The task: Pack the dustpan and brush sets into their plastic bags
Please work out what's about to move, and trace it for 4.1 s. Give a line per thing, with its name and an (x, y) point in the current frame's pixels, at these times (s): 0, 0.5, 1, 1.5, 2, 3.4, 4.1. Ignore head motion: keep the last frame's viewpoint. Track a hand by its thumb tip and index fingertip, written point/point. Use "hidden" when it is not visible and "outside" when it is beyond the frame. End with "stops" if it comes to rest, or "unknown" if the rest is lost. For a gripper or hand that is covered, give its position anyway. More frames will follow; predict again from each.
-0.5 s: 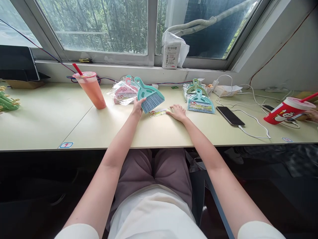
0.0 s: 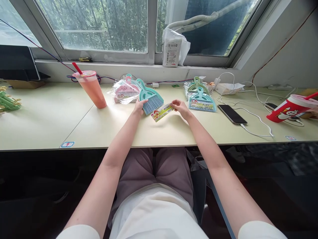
teal dustpan and brush set: (150, 99) (155, 100) (161, 101) (164, 102) (161, 95) (163, 102) (164, 106)
colorful paper label card: (162, 112) (167, 109) (167, 105) (167, 108) (166, 101) (169, 103) (170, 105)
clear plastic bag: (124, 90) (124, 90) (124, 90) (124, 90) (124, 90) (130, 93) (135, 95)
right hand: (169, 105)/(171, 105) (173, 104)/(175, 104) (174, 98)/(178, 101) (174, 103)/(176, 102) (175, 98)/(178, 97) (170, 105)/(173, 102) (171, 108)/(173, 105)

